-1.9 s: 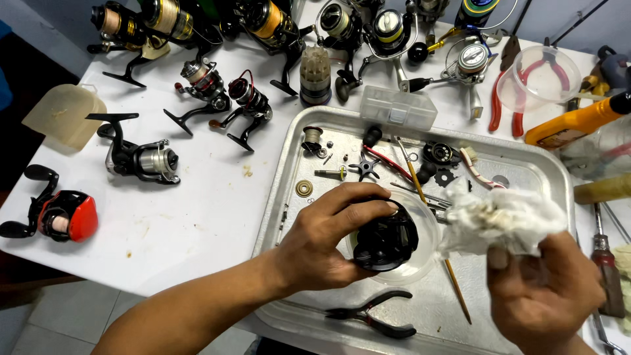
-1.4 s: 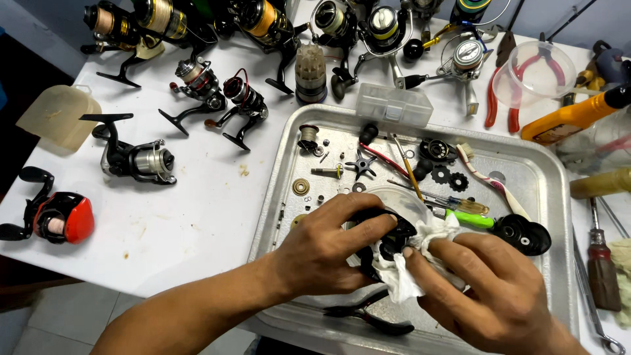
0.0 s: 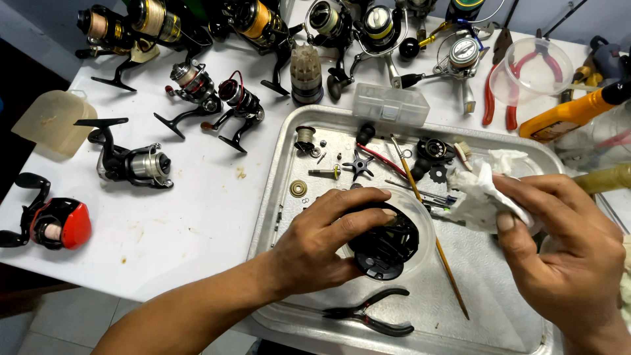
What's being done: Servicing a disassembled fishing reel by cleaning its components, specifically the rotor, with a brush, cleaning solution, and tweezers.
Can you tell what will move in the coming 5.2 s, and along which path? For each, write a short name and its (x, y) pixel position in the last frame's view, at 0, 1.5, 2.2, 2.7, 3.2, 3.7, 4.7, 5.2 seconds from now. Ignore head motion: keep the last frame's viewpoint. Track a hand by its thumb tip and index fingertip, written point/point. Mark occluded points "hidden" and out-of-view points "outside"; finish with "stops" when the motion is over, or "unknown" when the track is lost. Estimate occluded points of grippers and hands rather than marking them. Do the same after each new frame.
black reel frame: (385, 243) (391, 263) (397, 279) (391, 282) (406, 292) (402, 288) (390, 268) (386, 253)
crumpled white tissue: (490, 193) (467, 221) (476, 223) (434, 281) (491, 212) (481, 248) (497, 236) (497, 236)
left hand: (385, 249)/(388, 215) (383, 256)/(384, 243) (384, 272)/(392, 273) (394, 282)/(397, 287) (394, 296)/(398, 305) (394, 304)/(398, 310) (396, 314)/(392, 267) (392, 279)/(395, 256)
right hand: (505, 209)/(503, 176) (481, 254)/(481, 220) (491, 243)/(497, 230) (430, 289)/(427, 283) (504, 218)/(491, 202) (486, 258)/(489, 230) (417, 293)/(406, 268) (418, 269)/(403, 243)

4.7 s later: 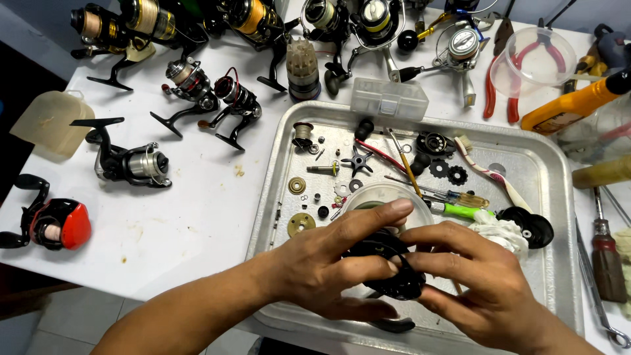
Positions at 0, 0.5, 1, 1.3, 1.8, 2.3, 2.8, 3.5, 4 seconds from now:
black reel frame: (388, 266) (384, 251) (385, 250) (384, 246) (368, 219) (371, 220) stops
left hand: (395, 313)/(389, 265) (390, 278)/(393, 254) (387, 272)/(393, 258) (385, 268)/(393, 248) (375, 235)/(377, 215) (378, 239)/(379, 216) stops
right hand: (416, 291)/(405, 266) (417, 266)/(402, 240) (418, 264)/(400, 235) (420, 263)/(407, 228) (462, 221)/(461, 208) (422, 225)/(436, 220) (455, 202)/(458, 191) (435, 200)/(439, 195) (443, 206)/(456, 190)

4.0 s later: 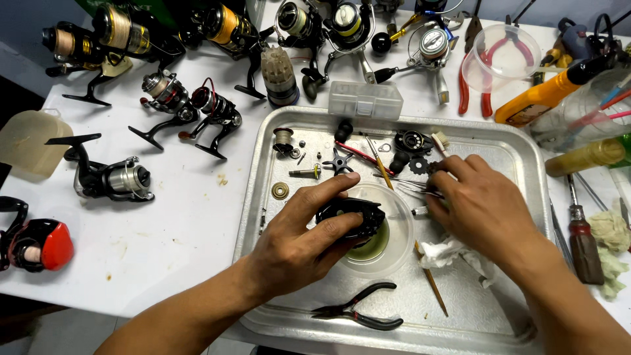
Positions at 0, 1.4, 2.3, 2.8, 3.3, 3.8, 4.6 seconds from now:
black reel frame: (352, 220) (345, 221) (343, 220) (343, 219) (343, 217) (367, 275) (449, 269)
crumpled white tissue: (456, 257) (456, 257) (456, 257) (456, 257) (455, 250) (461, 234) (494, 230)
metal tweezers: (416, 187) (376, 228) (366, 223) (409, 211) (474, 243) (501, 229) (570, 205)
left hand: (360, 237)/(356, 216) (359, 240)/(351, 217) (358, 238)/(350, 217) (357, 238)/(349, 217) (357, 237)/(349, 216) (371, 297)/(384, 246) (451, 295)/(474, 232)
right hand: (425, 200)/(437, 184) (405, 244)/(401, 216) (398, 239)/(392, 220) (436, 220)/(430, 206) (489, 250)/(480, 237) (511, 236)/(502, 220) (571, 214)/(570, 195)

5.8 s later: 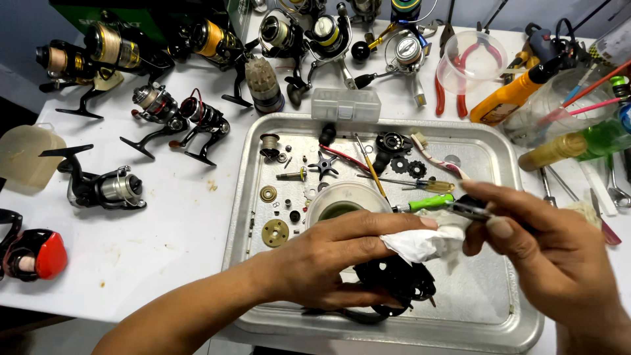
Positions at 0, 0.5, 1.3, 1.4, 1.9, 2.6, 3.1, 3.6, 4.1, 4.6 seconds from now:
black reel frame: (396, 282) (390, 276) (394, 289) (395, 289) (381, 260) (377, 237) (382, 209) (390, 215) (393, 226) (399, 236)
crumpled white tissue: (426, 244) (424, 234) (427, 247) (421, 252) (423, 264) (465, 238) (421, 271) stops
metal tweezers: (471, 209) (459, 209) (454, 226) (453, 228) (449, 241) stops
left hand: (398, 304)/(414, 242) (386, 302)/(398, 242) (394, 309)/(408, 260) (398, 307)/(415, 255) (391, 281)/(395, 253) (380, 263)/(373, 236) (363, 233)/(373, 203) (370, 245)/(366, 201) (382, 272)/(373, 208) (384, 264)/(376, 225)
right hand: (494, 224)/(468, 185) (488, 230)/(465, 205) (453, 281)/(443, 218) (440, 262)/(435, 223) (440, 293)/(423, 271) (479, 246)/(472, 231) (422, 255)/(426, 177) (420, 253)/(424, 182) (418, 264)/(422, 203) (409, 266)/(421, 201)

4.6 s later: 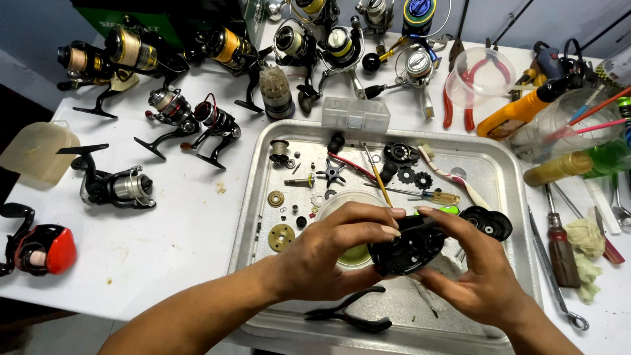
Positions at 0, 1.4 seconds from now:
left hand: (392, 273)/(387, 234) (384, 262)/(397, 229)
right hand: (414, 275)/(428, 211) (432, 272)/(433, 221)

